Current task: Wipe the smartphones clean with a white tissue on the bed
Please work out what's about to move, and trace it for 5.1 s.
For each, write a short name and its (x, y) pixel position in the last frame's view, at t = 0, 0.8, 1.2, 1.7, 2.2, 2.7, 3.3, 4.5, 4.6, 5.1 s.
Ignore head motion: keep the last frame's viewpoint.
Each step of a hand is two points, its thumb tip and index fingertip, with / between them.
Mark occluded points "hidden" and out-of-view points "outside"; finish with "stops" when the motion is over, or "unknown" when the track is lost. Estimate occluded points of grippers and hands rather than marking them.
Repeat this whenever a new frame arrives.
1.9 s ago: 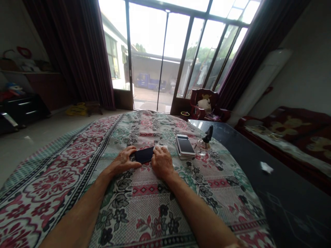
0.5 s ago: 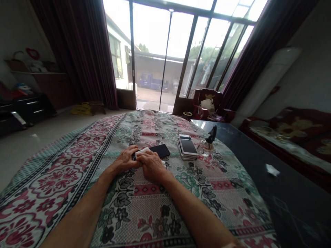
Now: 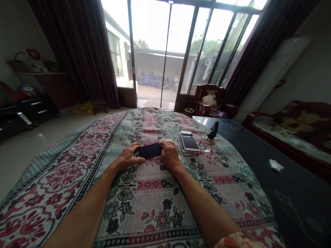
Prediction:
white tissue: (165, 141) (154, 143) (146, 145) (147, 146) (148, 150) (149, 141) (144, 147) (145, 148) (145, 147) (164, 136)
right hand: (164, 148)/(159, 145) (153, 153)/(146, 152) (151, 156)/(143, 157) (150, 156)/(142, 154) (156, 157)/(150, 161) (157, 151)/(146, 147) (151, 155)/(142, 155) (147, 156)/(141, 155) (146, 155)/(141, 156) (161, 141)/(158, 143)

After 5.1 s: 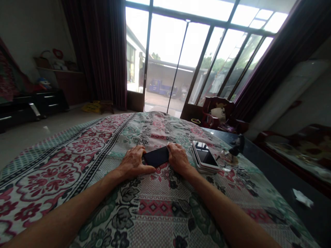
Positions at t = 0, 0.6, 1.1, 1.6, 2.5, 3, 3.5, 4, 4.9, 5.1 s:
white tissue: (175, 145) (162, 149) (174, 144) (166, 149) (163, 152) (171, 144) (165, 147) (153, 151) (154, 155) (156, 157)
left hand: (154, 169)/(148, 155) (153, 168)/(148, 157) (154, 169)/(148, 155) (154, 168)/(148, 156) (152, 167)/(149, 154) (149, 168)/(148, 151) stops
right hand: (171, 150)/(167, 151) (157, 164)/(149, 160) (169, 150)/(164, 150) (162, 163)/(155, 157) (166, 161)/(159, 161) (173, 155)/(166, 148) (164, 158)/(155, 153) (155, 165)/(145, 160) (156, 162)/(149, 165) (157, 161)/(153, 166)

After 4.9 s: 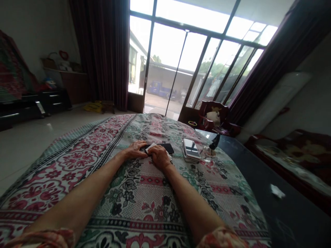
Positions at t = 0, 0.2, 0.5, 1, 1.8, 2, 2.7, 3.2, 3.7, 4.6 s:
white tissue: (152, 147) (153, 149) (163, 145) (164, 143) (155, 145) (165, 144) (156, 144) (159, 144) (166, 144) (165, 143)
left hand: (147, 156)/(148, 146) (147, 157)/(148, 146) (146, 157)/(147, 146) (147, 157)/(147, 147) (148, 157)/(148, 147) (149, 157)/(149, 148) (149, 157)/(149, 146) (149, 157)/(150, 148) (155, 160)/(151, 151) (147, 160)/(147, 149)
right hand: (153, 153)/(147, 155) (154, 152)/(151, 156) (159, 149)/(155, 148) (159, 149)/(156, 148) (154, 152)/(149, 150) (160, 149)/(156, 147) (154, 151)/(148, 146) (153, 152)/(150, 147) (160, 149)/(157, 146) (167, 149)/(161, 147)

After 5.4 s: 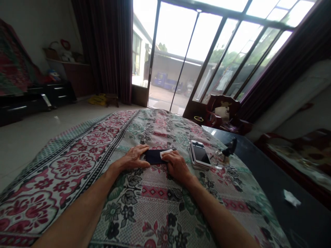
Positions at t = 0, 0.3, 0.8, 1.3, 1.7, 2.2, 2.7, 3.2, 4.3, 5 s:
white tissue: (165, 153) (157, 157) (174, 149) (155, 153) (177, 149) (159, 150) (159, 158) (153, 150) (159, 153) (167, 154)
right hand: (170, 163)/(161, 161) (164, 168)/(156, 170) (176, 158)/(168, 152) (154, 165)/(147, 161) (176, 157)/(169, 154) (157, 162)/(149, 157) (165, 165)/(158, 168) (153, 160)/(147, 160) (157, 166)/(150, 161) (160, 165)/(154, 161)

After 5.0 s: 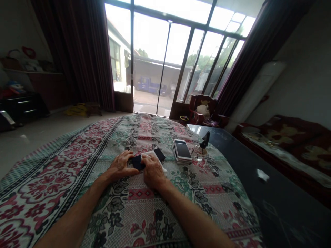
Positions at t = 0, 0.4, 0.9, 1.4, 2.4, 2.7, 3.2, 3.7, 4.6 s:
white tissue: (152, 156) (154, 151) (149, 155) (158, 150) (150, 153) (162, 150) (160, 150) (146, 154) (146, 161)
right hand: (146, 167)/(140, 165) (151, 160)/(144, 157) (144, 166)/(138, 159) (156, 158)/(150, 151) (148, 163)/(141, 156) (159, 157)/(155, 148) (157, 157)/(153, 149) (140, 165)/(134, 159) (148, 171)/(139, 167)

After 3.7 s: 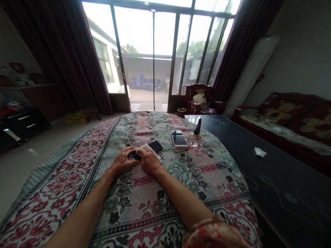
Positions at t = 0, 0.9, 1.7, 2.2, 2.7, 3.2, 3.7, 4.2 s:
white tissue: (145, 147) (146, 154) (147, 145) (138, 151) (149, 148) (148, 146) (148, 148) (142, 151)
right hand: (141, 157)/(135, 153) (149, 162)/(140, 159) (146, 153)/(140, 149) (142, 157)/(135, 155) (154, 147)/(147, 149) (153, 149)/(147, 145) (144, 156)/(136, 156) (142, 160)/(135, 161)

